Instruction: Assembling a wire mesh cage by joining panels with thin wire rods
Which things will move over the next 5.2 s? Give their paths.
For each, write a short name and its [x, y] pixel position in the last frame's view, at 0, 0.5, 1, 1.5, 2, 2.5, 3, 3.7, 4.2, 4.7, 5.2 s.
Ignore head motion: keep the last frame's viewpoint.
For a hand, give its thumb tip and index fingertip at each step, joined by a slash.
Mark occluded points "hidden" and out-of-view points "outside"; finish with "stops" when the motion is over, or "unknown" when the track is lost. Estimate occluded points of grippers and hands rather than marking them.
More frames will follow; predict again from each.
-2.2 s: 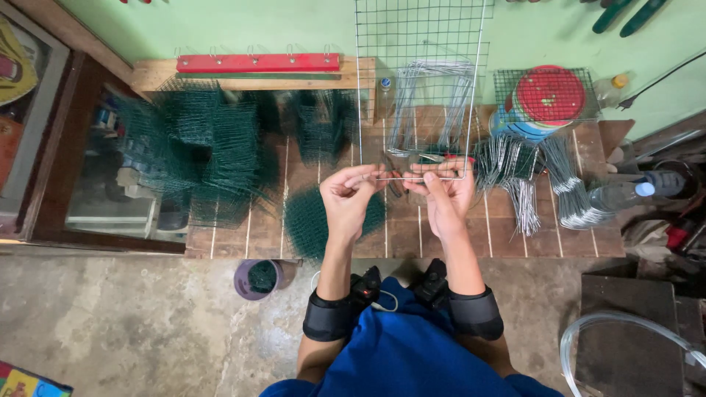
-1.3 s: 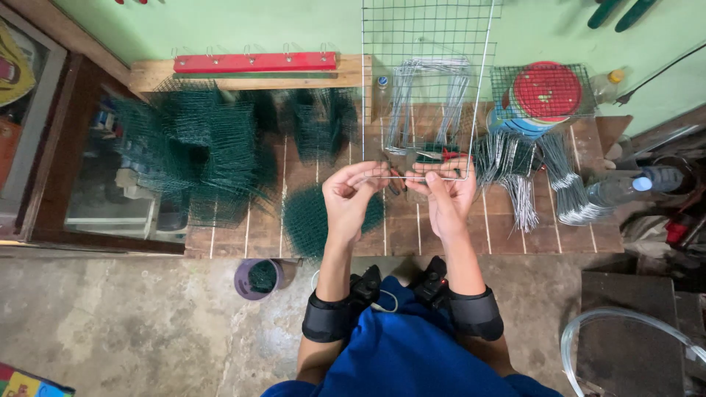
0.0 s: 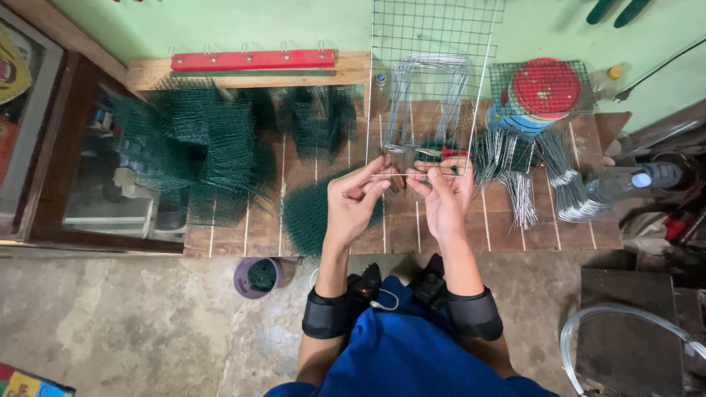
green wire mesh panel with silver wire frame: [428, 66] [439, 69] [432, 67] [434, 69] [428, 71] [426, 69] [413, 73] [421, 64] [406, 68] [400, 86] [392, 77]
right hand: [434, 170]/[444, 162] [428, 176]/[441, 167] [427, 176]/[440, 168] [433, 173]/[446, 164] [429, 176]/[443, 166] [427, 174]/[441, 166] [424, 172]/[434, 162] [412, 174]/[425, 163] [404, 178]/[420, 168] [411, 171]/[420, 163] [405, 175]/[416, 165]

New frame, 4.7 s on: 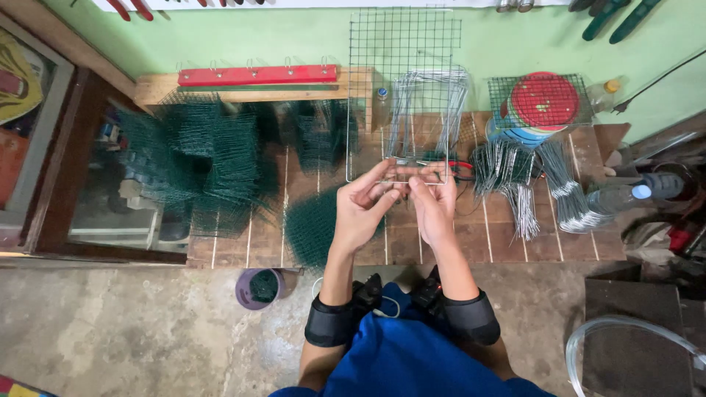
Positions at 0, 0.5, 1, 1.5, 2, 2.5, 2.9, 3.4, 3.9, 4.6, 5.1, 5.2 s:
green wire mesh panel with silver wire frame: [403, 95] [395, 86] [396, 83] [394, 83] [402, 84] [399, 87] [412, 84] [401, 85] [407, 86] [409, 85] [411, 86] [417, 86]
left hand: [397, 194]/[392, 160] [389, 185]/[379, 159] [389, 188]/[378, 157] [384, 187]/[377, 166] [389, 190]/[385, 164] [386, 189]/[381, 168] [400, 200]/[391, 165] [398, 196]/[383, 163] [397, 192]/[380, 164] [393, 190]/[379, 162] [394, 191]/[380, 167] [400, 193]/[388, 164]
right hand: [414, 178]/[422, 170] [408, 182]/[419, 172] [407, 182]/[418, 173] [403, 188]/[414, 176] [410, 186]/[423, 178] [409, 189]/[419, 181] [415, 185]/[428, 175] [416, 188]/[428, 178] [411, 188]/[424, 184] [407, 190]/[418, 183] [404, 192]/[420, 194] [411, 194]/[420, 187]

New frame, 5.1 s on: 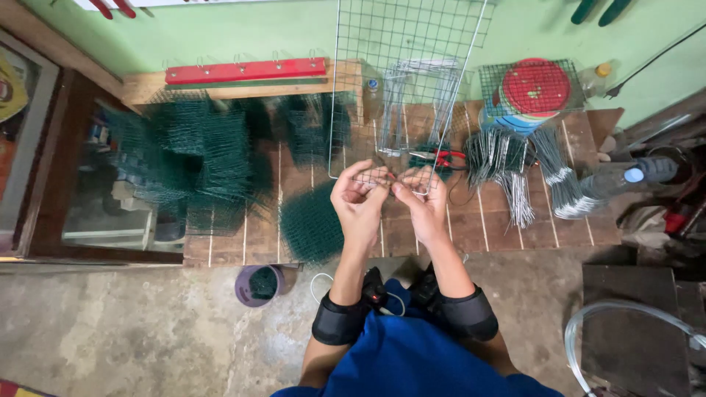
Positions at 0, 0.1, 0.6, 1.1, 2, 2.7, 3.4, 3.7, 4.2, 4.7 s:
green wire mesh panel with silver wire frame: [399, 79] [406, 79] [392, 82] [385, 78] [384, 73] [352, 78] [374, 73] [383, 77] [434, 46] [469, 31]
left hand: [385, 186]/[371, 162] [391, 188]/[378, 159] [402, 188]/[396, 165] [401, 187]/[398, 166] [390, 183]/[388, 170] [386, 176]/[373, 159] [404, 163]/[393, 150] [415, 164]/[404, 152] [464, 148]/[456, 143] [480, 157]/[474, 157]
right hand: [396, 187]/[412, 188] [403, 188]/[412, 181] [416, 193]/[420, 175] [419, 186]/[420, 176] [404, 175]/[419, 146] [412, 177]/[430, 146] [422, 164]/[440, 152] [433, 167]/[451, 156] [479, 153]/[506, 143] [490, 153]/[511, 145]

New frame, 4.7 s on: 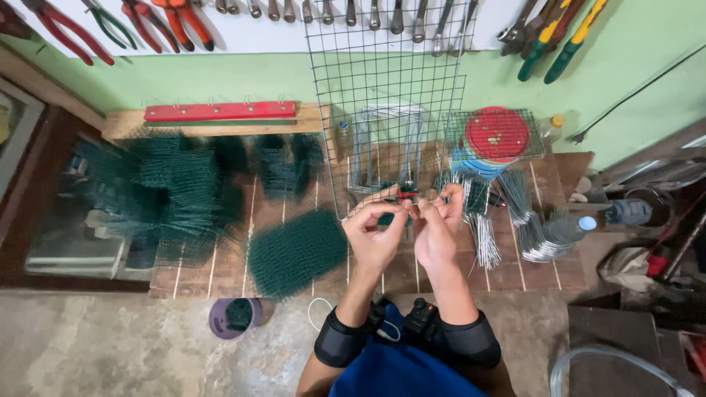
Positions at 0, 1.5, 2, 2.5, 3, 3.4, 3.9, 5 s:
green wire mesh panel with silver wire frame: [388, 94] [414, 119] [408, 128] [480, 183] [492, 215] [425, 121] [444, 142] [451, 157]
left hand: [406, 208]/[400, 208] [411, 216]/[410, 217] [412, 218]/[408, 219] [414, 228]/[413, 232] [418, 236]/[416, 218] [412, 216]/[406, 213] [386, 210]/[375, 182] [398, 229]/[393, 212]
right hand: [422, 202]/[442, 194] [442, 210]/[462, 201] [441, 210]/[464, 194] [441, 214]/[466, 187] [457, 215]/[464, 210] [437, 223]/[443, 204] [455, 202]/[464, 174] [439, 206]/[437, 190]

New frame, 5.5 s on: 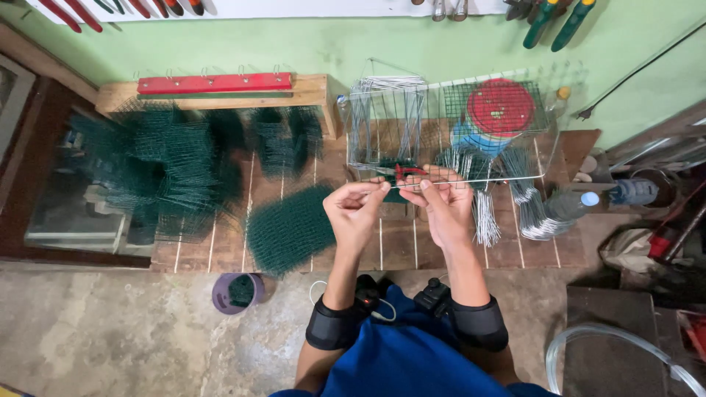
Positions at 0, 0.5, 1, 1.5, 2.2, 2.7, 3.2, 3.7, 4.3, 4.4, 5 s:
green wire mesh panel with silver wire frame: [455, 130] [469, 133] [460, 132] [415, 126] [392, 136] [356, 129] [343, 119] [348, 116] [353, 135] [355, 134] [340, 128]
left hand: [384, 188]/[379, 184] [386, 190]/[388, 171] [383, 188]/[388, 180] [366, 185]/[368, 167] [366, 205]/[361, 173] [327, 187]/[324, 171] [308, 179]/[310, 167] [321, 180]/[316, 163] [326, 186]/[322, 170] [329, 188]/[323, 173] [311, 189]/[308, 166]
right hand: [423, 183]/[425, 167] [410, 186]/[434, 156] [408, 181]/[425, 163] [387, 189]/[392, 161] [398, 175]/[405, 151] [360, 177]/[371, 149] [338, 173]/[363, 147] [341, 174]/[371, 147] [343, 178]/[377, 147] [342, 181]/[376, 151] [340, 185]/[356, 164]

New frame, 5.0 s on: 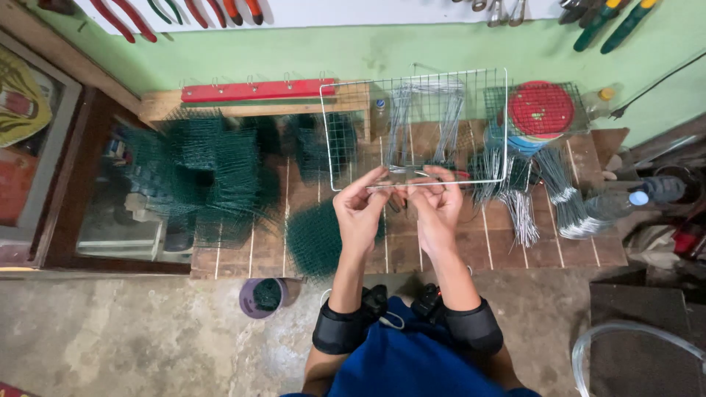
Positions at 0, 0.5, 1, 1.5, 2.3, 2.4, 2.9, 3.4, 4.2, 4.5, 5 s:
green wire mesh panel with silver wire frame: [416, 131] [431, 138] [399, 131] [388, 131] [384, 139] [386, 135] [377, 137] [369, 152] [374, 157] [362, 148] [351, 156]
left hand: [385, 191]/[382, 168] [396, 192]/[399, 178] [369, 182]/[370, 165] [405, 194]/[399, 161] [400, 194]/[398, 184] [402, 192]/[401, 180] [393, 195]/[389, 174] [390, 200]/[387, 191] [390, 204]/[394, 191] [375, 201]/[376, 185] [401, 208]/[396, 177]
right hand: [412, 188]/[427, 167] [419, 186]/[436, 168] [436, 177]/[442, 155] [436, 175]/[435, 158] [423, 188]/[435, 182] [425, 188]/[438, 187] [417, 189]/[432, 186] [411, 196]/[423, 192] [417, 201]/[428, 200] [420, 203]/[439, 177] [415, 209]/[429, 176]

